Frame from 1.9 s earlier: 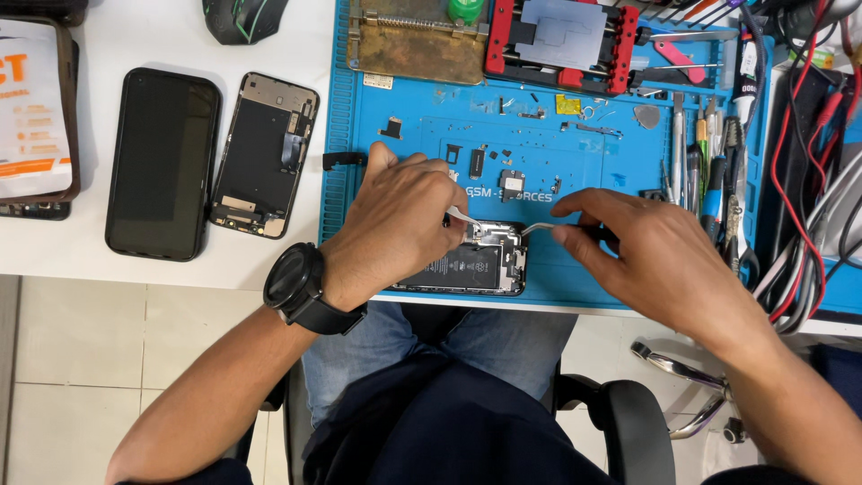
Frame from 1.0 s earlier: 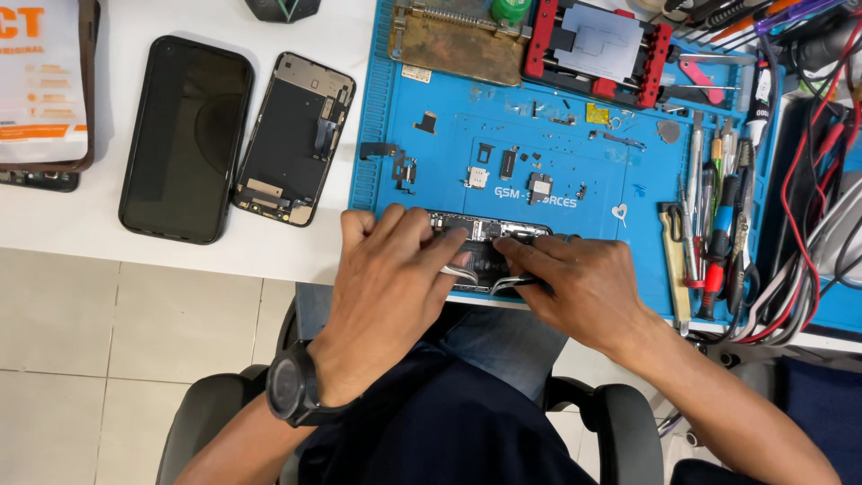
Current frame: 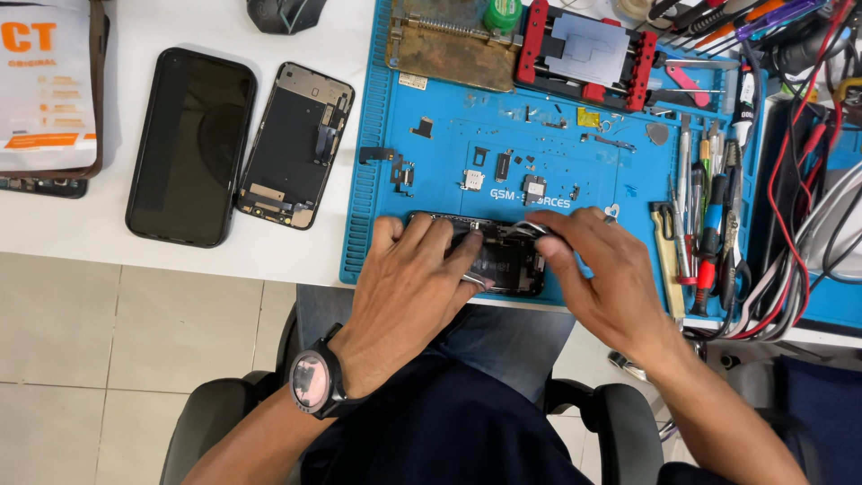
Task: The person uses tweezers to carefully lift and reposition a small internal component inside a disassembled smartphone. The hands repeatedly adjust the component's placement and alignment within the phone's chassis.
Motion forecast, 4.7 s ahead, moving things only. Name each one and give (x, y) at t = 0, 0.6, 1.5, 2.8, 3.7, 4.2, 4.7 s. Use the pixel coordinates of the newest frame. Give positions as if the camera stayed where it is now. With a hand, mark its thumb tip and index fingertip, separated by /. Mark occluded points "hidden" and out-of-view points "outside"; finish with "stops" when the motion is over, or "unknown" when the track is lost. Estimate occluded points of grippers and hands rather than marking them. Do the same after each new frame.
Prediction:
curved silver tweezers: (474, 279) (476, 279) (475, 273) (481, 271) (488, 266) (488, 267) (497, 269)
black-handled curved tweezers: (533, 229) (525, 282) (528, 285) (583, 261) (560, 246) stops
left hand: (481, 284)/(471, 233) (481, 281)/(476, 229) (486, 283)/(483, 223) (488, 282)/(486, 227) (490, 272)/(486, 228) (489, 271)/(487, 227) (489, 260)/(503, 231)
right hand: (544, 248)/(530, 214) (531, 288)/(506, 257) (532, 294)/(506, 256) (589, 268)/(576, 251) (570, 251)/(554, 245) stops

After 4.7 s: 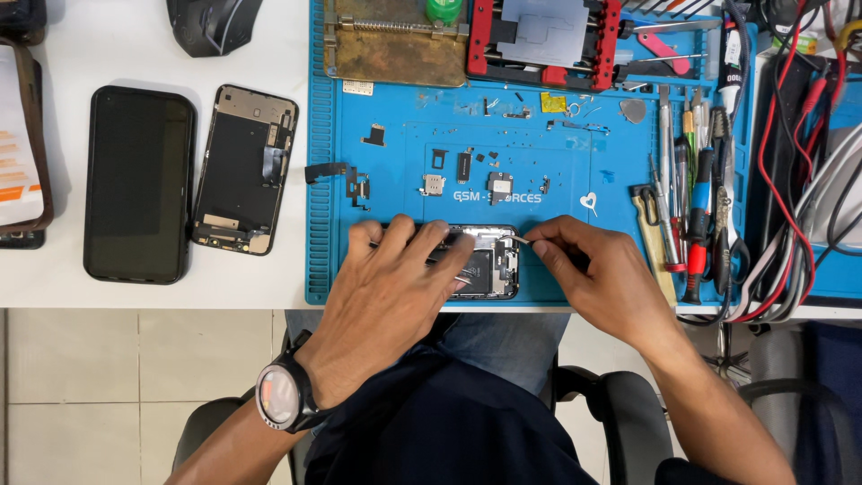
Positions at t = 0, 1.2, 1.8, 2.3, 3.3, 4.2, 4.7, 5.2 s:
curved silver tweezers: (461, 278) hidden (483, 281) (387, 294) (448, 277) (440, 272) (436, 281) (416, 299)
black-handled curved tweezers: (531, 242) (579, 245) (569, 271) (513, 272) (514, 241) (492, 282) (476, 281) (457, 290)
left hand: (452, 269)/(463, 238) (448, 272)/(498, 249) (473, 277)/(494, 240) (397, 273)/(398, 245) (468, 282)/(449, 238) (463, 292)/(453, 235) (449, 292)/(443, 233) (426, 298)/(419, 258)
right hand: (538, 248)/(527, 242) (597, 255)/(582, 245) (545, 275)/(544, 245) (527, 260)/(481, 243) (520, 251)/(511, 229) (491, 273)/(474, 246) (483, 270)/(462, 249) (459, 275)/(442, 249)

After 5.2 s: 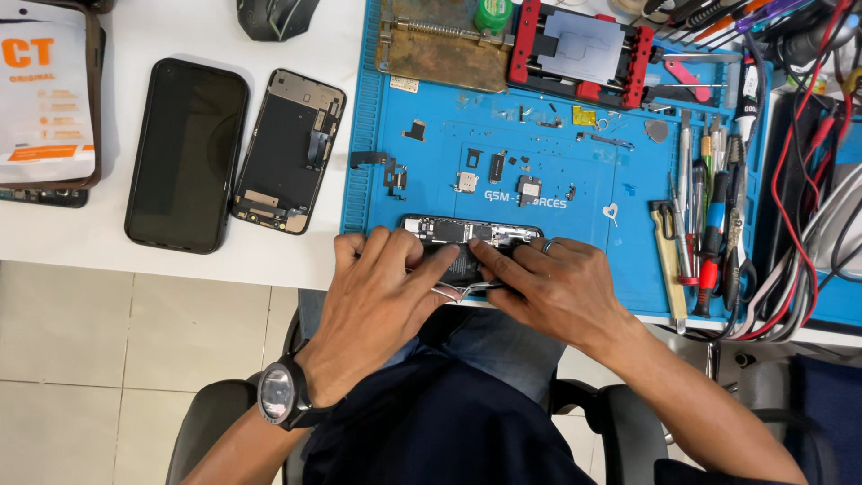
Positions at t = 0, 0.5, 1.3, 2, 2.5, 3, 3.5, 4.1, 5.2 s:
curved silver tweezers: (446, 290) (455, 281) (458, 277) (461, 274) (465, 273) (472, 286) stops
black-handled curved tweezers: (483, 286) (504, 287) (498, 284) (508, 276) (546, 262) (568, 251) (529, 272) (516, 275) (526, 269)
left hand: (454, 291)/(453, 250) (482, 304)/(465, 232) (481, 306)/(462, 235) (483, 304)/(464, 233) (485, 305)/(468, 236) (490, 313)/(482, 238) (498, 314)/(489, 242) (494, 304)/(481, 236) (493, 304)/(480, 237)
right hand: (486, 271)/(473, 244) (506, 270)/(488, 244) (502, 276)/(480, 246) (516, 267)/(491, 243) (529, 257)/(511, 237) (553, 254)/(548, 228) (544, 268)/(513, 237) (525, 263)/(505, 239) (533, 256)/(501, 234)

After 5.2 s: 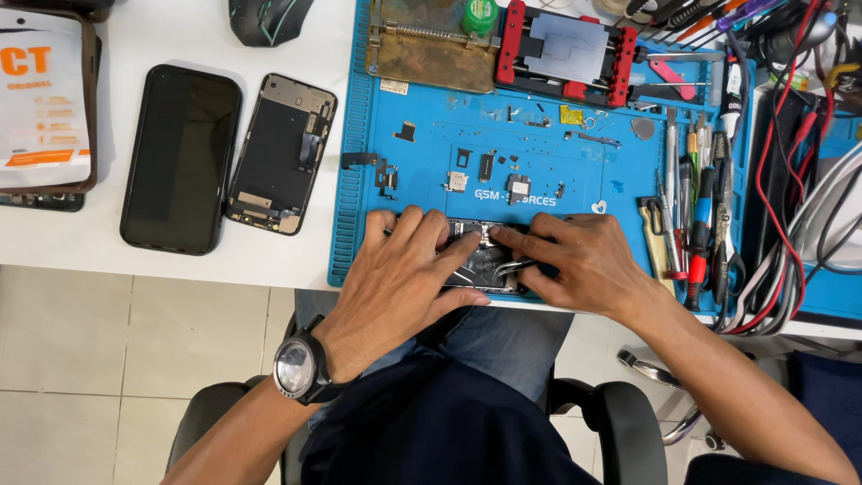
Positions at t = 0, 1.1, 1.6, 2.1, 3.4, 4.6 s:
black-handled curved tweezers: (517, 265) (517, 266) (507, 272) (528, 260) (594, 253) (570, 301)
left hand: (485, 300)/(471, 234) (487, 302)/(471, 235) (488, 301)/(471, 234) (485, 298)/(472, 232) (492, 283)/(484, 236) (465, 252)/(516, 223)
right hand: (525, 252)/(493, 231) (521, 256)/(489, 235) (515, 258)/(485, 236) (529, 249)/(497, 227) (570, 247)/(560, 215) (559, 301)/(563, 285)

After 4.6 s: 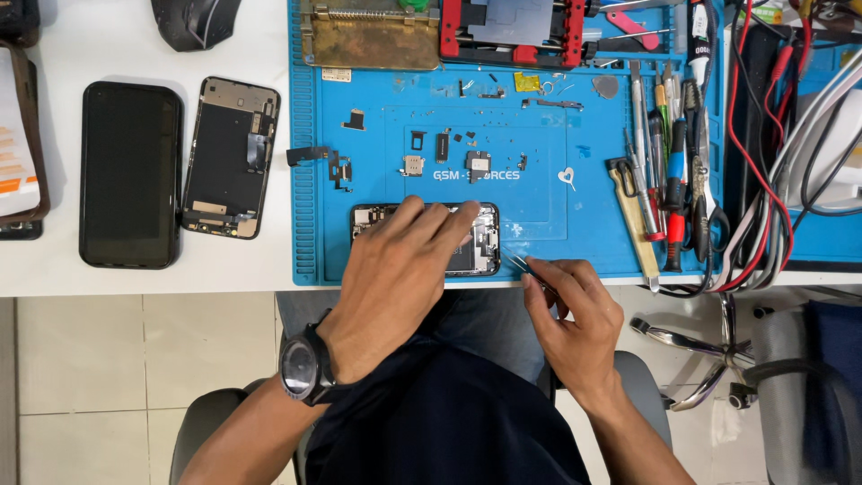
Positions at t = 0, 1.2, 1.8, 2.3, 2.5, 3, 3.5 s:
black-handled curved tweezers: (537, 278) (508, 274) (511, 275) (516, 281) (518, 281) (517, 282) (550, 283)
left hand: (423, 239)/(469, 204) (446, 227)/(454, 232) (449, 222)/(459, 232) (440, 228)/(470, 230) (440, 219)/(470, 219) (490, 240)/(489, 227) (485, 253)/(487, 238)
right hand: (527, 279)/(529, 262) (513, 278)/(513, 269) (513, 279)/(515, 269) (511, 282)/(514, 269) (512, 281)/(515, 268) (510, 284)/(516, 270) (537, 279)/(542, 268)

